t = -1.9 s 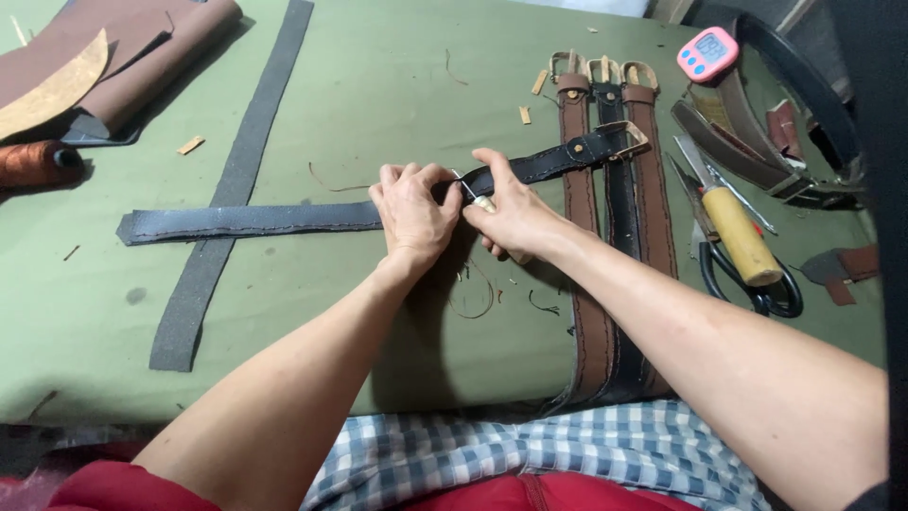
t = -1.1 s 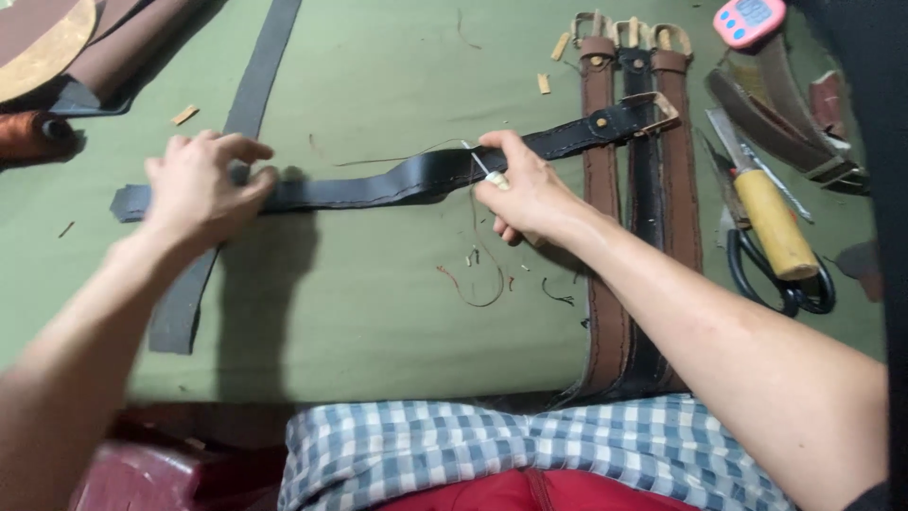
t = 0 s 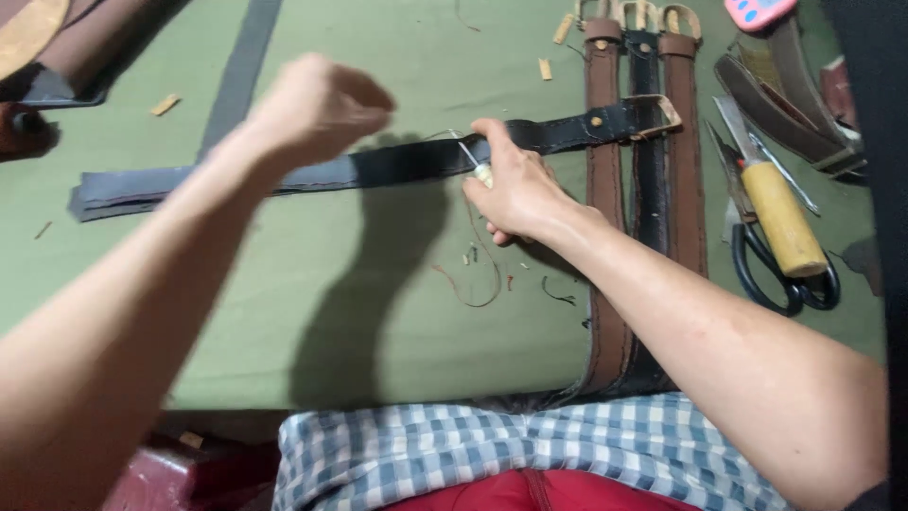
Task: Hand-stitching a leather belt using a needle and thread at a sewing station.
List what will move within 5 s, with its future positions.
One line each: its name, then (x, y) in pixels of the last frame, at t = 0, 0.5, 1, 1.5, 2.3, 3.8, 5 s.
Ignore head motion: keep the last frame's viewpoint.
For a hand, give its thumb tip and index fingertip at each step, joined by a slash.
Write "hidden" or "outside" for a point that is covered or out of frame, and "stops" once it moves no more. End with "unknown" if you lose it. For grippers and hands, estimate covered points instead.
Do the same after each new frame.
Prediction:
black leather belt with buckle: (397, 163) (416, 163) (414, 164) (404, 164) (419, 158) (425, 170) (358, 176)
wooden-handled stitching awl: (482, 175) (489, 174) (491, 176) (489, 177) (499, 172) (496, 172) (513, 174)
brown stitching thread: (426, 136) (451, 135) (455, 137) (449, 126) (459, 113) (466, 135) (469, 139)
left hand: (383, 117)/(391, 111) (447, 128)/(440, 139) (448, 141)/(455, 134) (444, 129)/(442, 136) (458, 105)/(445, 112) (473, 150)/(466, 139) (465, 146)/(465, 138)
right hand: (478, 180)/(473, 131) (479, 178)/(479, 134) (480, 181)/(482, 134) (473, 179)/(479, 134) (484, 172)/(490, 128) (479, 174)/(488, 141) (487, 153)/(470, 159)

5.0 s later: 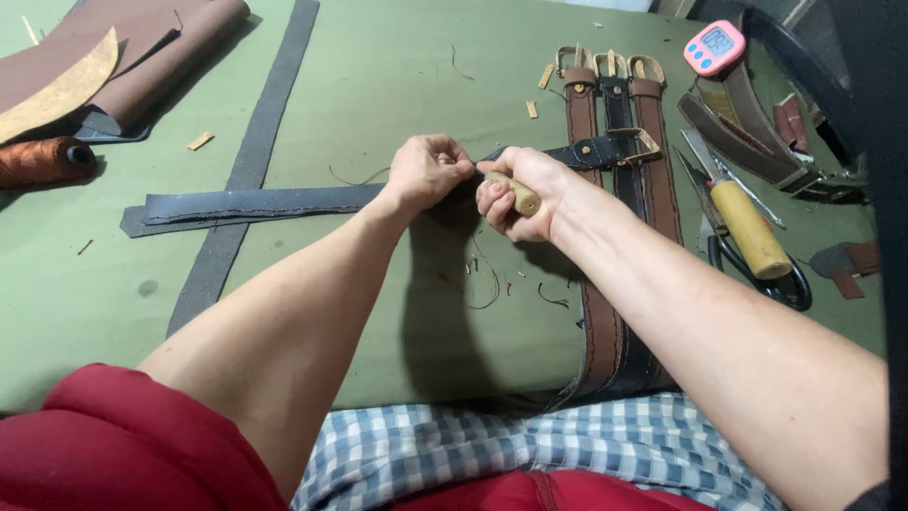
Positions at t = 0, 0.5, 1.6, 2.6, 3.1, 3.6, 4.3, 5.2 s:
black leather belt with buckle: (375, 197) (375, 198) (442, 184) (434, 187) (431, 191) (433, 190) (443, 184) (436, 181)
wooden-handled stitching awl: (511, 192) (494, 200) (506, 208) (507, 209) (507, 210) (510, 211) (605, 202) (532, 209)
left hand: (468, 172)/(467, 166) (466, 172)/(469, 167) (470, 165)/(464, 170) (466, 164)/(462, 174) (468, 163)/(463, 171) (462, 156)/(459, 168) (462, 159)/(455, 158) (460, 151)/(456, 154)
right hand: (488, 174)/(472, 180) (480, 176)/(476, 187) (483, 174)/(476, 165) (485, 172)/(477, 151) (487, 174)/(480, 145) (492, 180)/(496, 134) (580, 169)/(588, 123) (498, 172)/(494, 176)

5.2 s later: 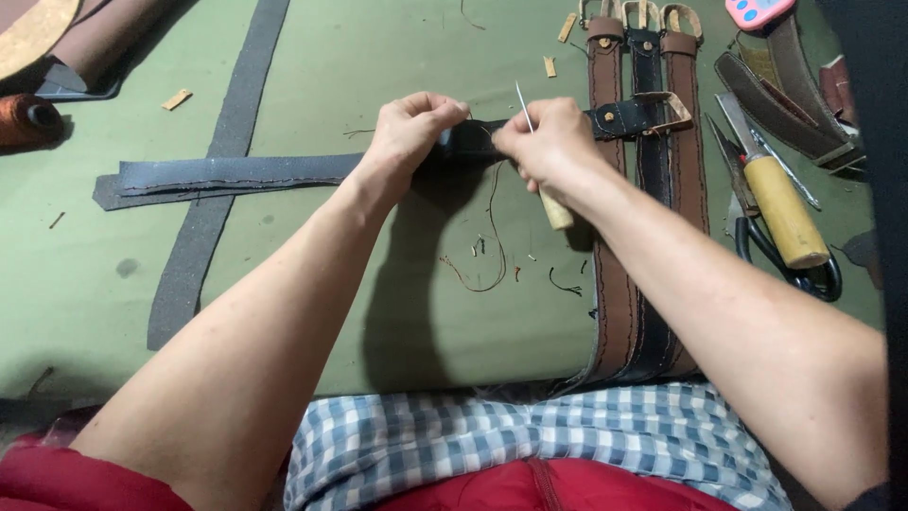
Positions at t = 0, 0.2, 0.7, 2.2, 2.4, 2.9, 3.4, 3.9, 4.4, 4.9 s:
black leather belt with buckle: (440, 149) (440, 150) (437, 152) (445, 156) (446, 156) (450, 158) (427, 152) (432, 155) (383, 165) (429, 155)
wooden-handled stitching awl: (546, 185) (546, 185) (535, 165) stops
left hand: (468, 115)/(463, 119) (461, 104)/(460, 120) (471, 107)/(470, 120) (483, 130)/(482, 116) (481, 125)/(479, 117) (476, 126)/(473, 138) (472, 118)/(455, 124) (495, 124)/(468, 126) (478, 118)/(467, 114) (476, 127)/(461, 134)
right hand: (510, 141)/(505, 145) (476, 136)/(496, 141) (484, 122)/(481, 128) (484, 117)/(483, 126) (486, 118)/(485, 125) (483, 122)/(479, 127) (486, 122)/(480, 128) (487, 120)/(486, 126) (493, 128)/(493, 128) (485, 121)/(482, 129)

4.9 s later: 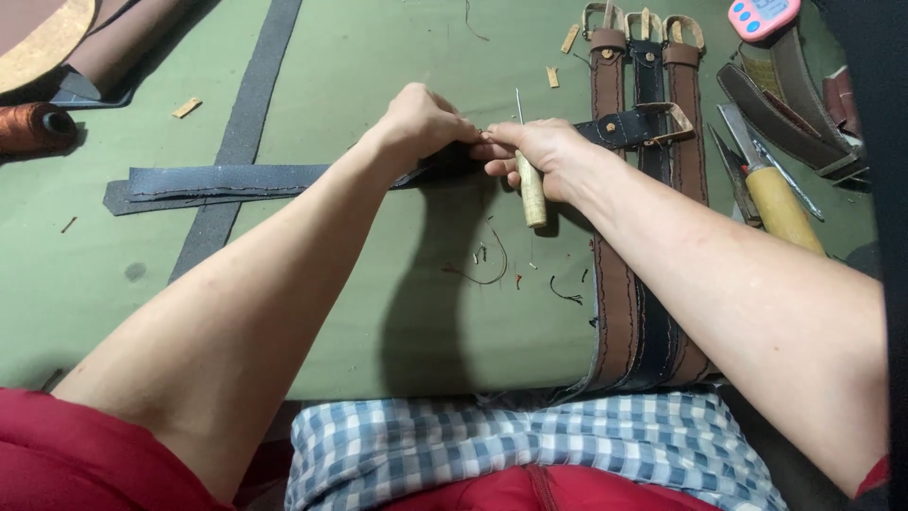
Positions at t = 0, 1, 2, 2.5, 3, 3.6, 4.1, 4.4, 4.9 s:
black leather belt with buckle: (430, 163) (435, 163) (432, 162) (419, 162) (410, 168) (403, 167) (413, 162) (405, 165) (403, 166)
wooden-handled stitching awl: (529, 177) (528, 181) (527, 183) (525, 182) (528, 180) (560, 171) (570, 180) stops
brown stitching thread: (482, 135) (486, 131) (485, 130) (475, 131) (396, 127) (386, 144) (391, 184) (375, 154) (445, 133)
left hand: (476, 136)/(461, 143) (466, 125)/(453, 130) (490, 121)/(468, 131) (471, 123)/(455, 127) (273, 100)/(303, 119) (350, 133)/(357, 129) (347, 147)/(337, 156) (292, 159)/(283, 168) (441, 122)/(426, 119)
right hand: (484, 131)/(482, 139) (480, 133)/(480, 137) (467, 130)/(485, 136) (495, 133)/(480, 135) (493, 130)/(484, 136) (515, 132)/(511, 130) (515, 140)/(525, 136) stops

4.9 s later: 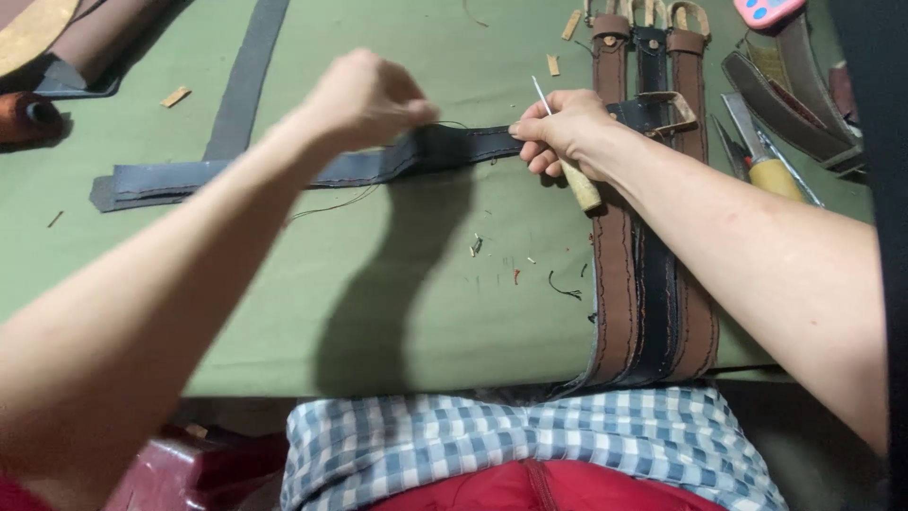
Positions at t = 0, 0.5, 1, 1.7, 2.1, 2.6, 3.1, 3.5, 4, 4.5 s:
black leather belt with buckle: (400, 158) (427, 158) (403, 153) (382, 156) (389, 159) (434, 153) (403, 156) (392, 158) (424, 159) (418, 159)
brown stitching thread: (443, 124) (446, 140) (411, 122) (481, 133) (471, 135) (457, 131) (411, 125) (408, 206) (397, 216) (383, 228)
left hand: (438, 112)/(423, 109) (438, 142)/(434, 142) (374, 119)/(361, 129) (280, 156)/(281, 150) (357, 110)/(369, 104) (447, 132)/(448, 130) (358, 123)/(361, 126) (287, 287)/(297, 300) (459, 137)/(456, 139) (446, 134)/(447, 140)

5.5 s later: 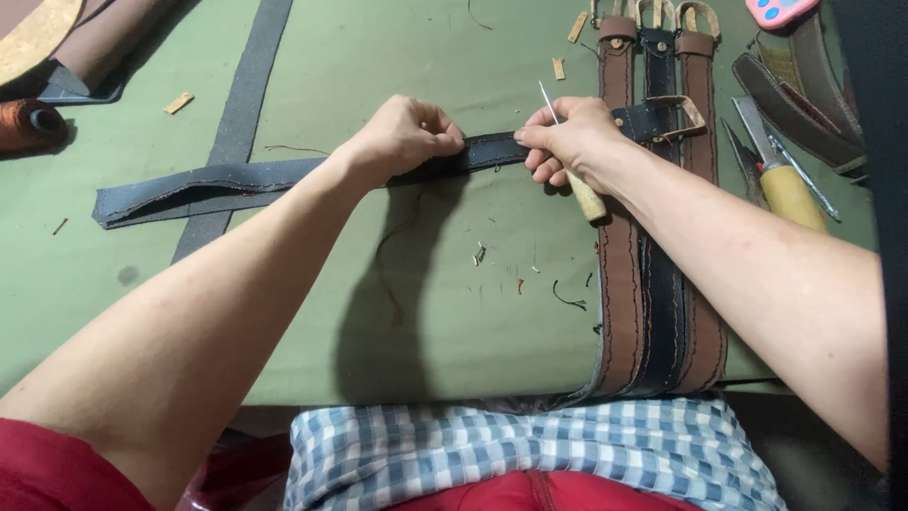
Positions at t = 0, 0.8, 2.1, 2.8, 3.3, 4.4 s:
wooden-handled stitching awl: (576, 183) (575, 187) (537, 212) (516, 213) (509, 210) (504, 206)
brown stitching thread: (386, 238) (390, 231) (472, 154) (447, 236) stops
left hand: (461, 142)/(456, 149) (461, 162)/(457, 148) (457, 146)/(452, 140) stops
right hand: (514, 135)/(528, 132) (529, 125)/(544, 114) (484, 173)/(491, 179) (492, 174)/(491, 122) (484, 172)/(487, 125) (482, 174)/(480, 124)

